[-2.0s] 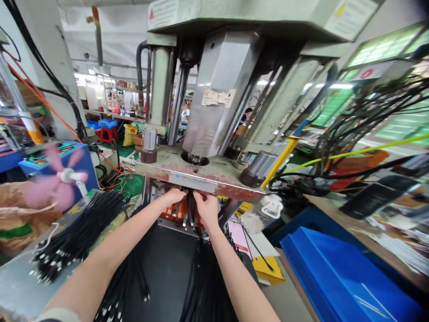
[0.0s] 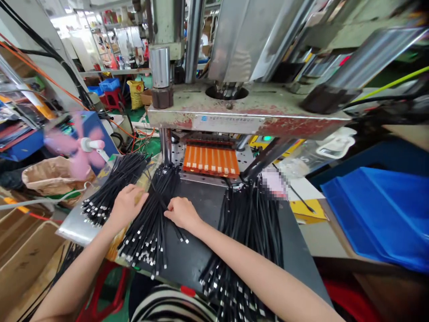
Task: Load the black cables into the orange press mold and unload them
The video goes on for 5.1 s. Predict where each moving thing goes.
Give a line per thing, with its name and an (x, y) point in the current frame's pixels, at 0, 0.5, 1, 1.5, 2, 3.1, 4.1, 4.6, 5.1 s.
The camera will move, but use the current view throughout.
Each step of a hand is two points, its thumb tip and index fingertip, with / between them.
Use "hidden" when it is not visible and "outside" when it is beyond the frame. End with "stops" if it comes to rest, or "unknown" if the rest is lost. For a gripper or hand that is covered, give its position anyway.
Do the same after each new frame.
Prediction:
pair of black cables: (165, 206) (163, 184) (195, 154) (196, 146) (188, 161) (203, 148) stops
pair of black cables: hidden hidden hidden hidden hidden (226, 177) (214, 146) (213, 153) (216, 150)
left hand: (146, 192)/(145, 189) (166, 209)/(163, 212) (186, 165)/(192, 163) (192, 168)/(199, 157) (200, 137)/(200, 139) (212, 165)/(218, 169) (213, 154)/(210, 147) (204, 165)/(210, 156) unknown
right hand: (168, 213)/(170, 216) (173, 198)/(173, 198) (192, 142)/(192, 146) unknown

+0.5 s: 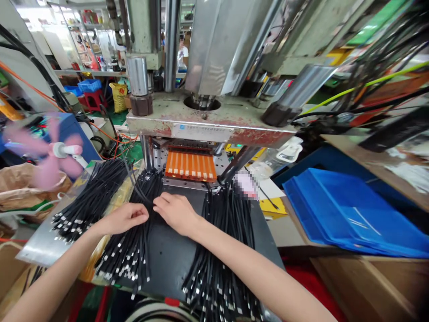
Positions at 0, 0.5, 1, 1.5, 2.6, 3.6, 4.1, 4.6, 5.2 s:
pair of black cables: (142, 194) (176, 160) (176, 154) (170, 167) (179, 157) stops
pair of black cables: hidden hidden hidden hidden (196, 188) (190, 155) (191, 160) (192, 159) (195, 156)
left hand: (148, 217)/(146, 221) (168, 171)/(173, 169) (174, 174)/(180, 163) (181, 144)/(181, 145) (189, 173)/(195, 176) (191, 161)/(188, 154) (185, 171)/(190, 162) unknown
right hand: (155, 206)/(155, 206) (173, 149)/(173, 152) unknown

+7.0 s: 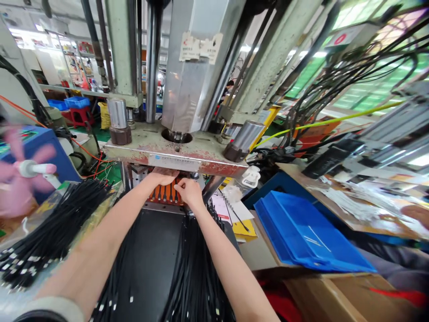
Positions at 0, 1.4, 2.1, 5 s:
pair of black cables: hidden hidden (177, 200) (188, 184)
right hand: (176, 186)/(177, 188) (195, 224)/(195, 213) (165, 232)/(163, 235) unknown

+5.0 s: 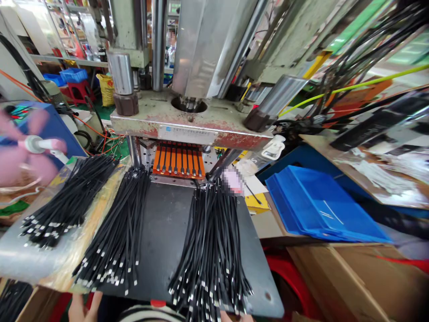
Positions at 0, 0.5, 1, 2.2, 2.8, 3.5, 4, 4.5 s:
clear plastic water bottle: (253, 164) (253, 164) (253, 164) (309, 155) (202, 279) (159, 224) (159, 221) (161, 220)
white bottle lid with loop handle: (274, 148) (274, 148) (274, 148) outside hidden (192, 234) (189, 225) (188, 225)
left hand: (98, 287)/(90, 281) (84, 290)/(79, 276) (128, 248)/(140, 236) (225, 206)/(232, 171) outside/(231, 224) (147, 263)/(140, 195) (146, 255)/(141, 194) (148, 250)/(145, 195)

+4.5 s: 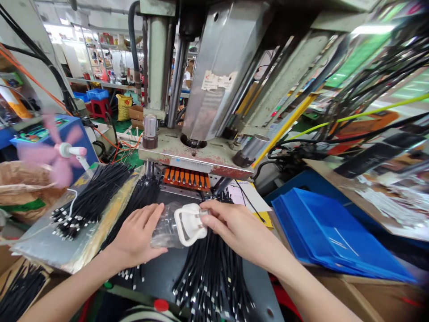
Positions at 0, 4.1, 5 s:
clear plastic water bottle: (170, 226) (186, 237) (164, 257)
white bottle lid with loop handle: (191, 223) (241, 269) (185, 259)
left hand: (162, 245)/(164, 205) (162, 266)/(187, 213) (136, 294)/(179, 253)
right hand: (202, 216)/(198, 213) (261, 264)/(254, 245) (209, 256)/(188, 243)

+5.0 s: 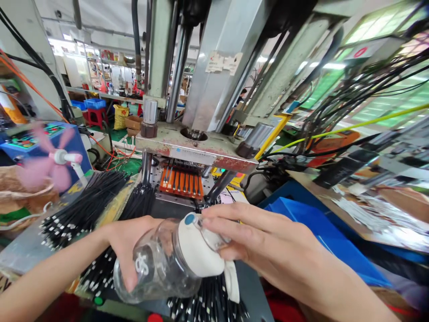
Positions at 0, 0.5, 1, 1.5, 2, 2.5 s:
clear plastic water bottle: (160, 261) (169, 252) (179, 242) (179, 235) (212, 246) (264, 193)
white bottle lid with loop handle: (201, 243) (206, 236) (209, 236) (209, 225) (252, 244) (278, 179)
left hand: (120, 313)/(180, 253) (148, 299)/(184, 228) (159, 281)/(180, 212) (168, 273)/(194, 211) (201, 280)/(220, 226) (186, 238)/(185, 239)
right hand: (226, 247)/(199, 227) (216, 214)/(230, 232) (224, 217)/(226, 223) (238, 255)/(222, 219) (249, 280)/(230, 227) (275, 187)/(277, 173)

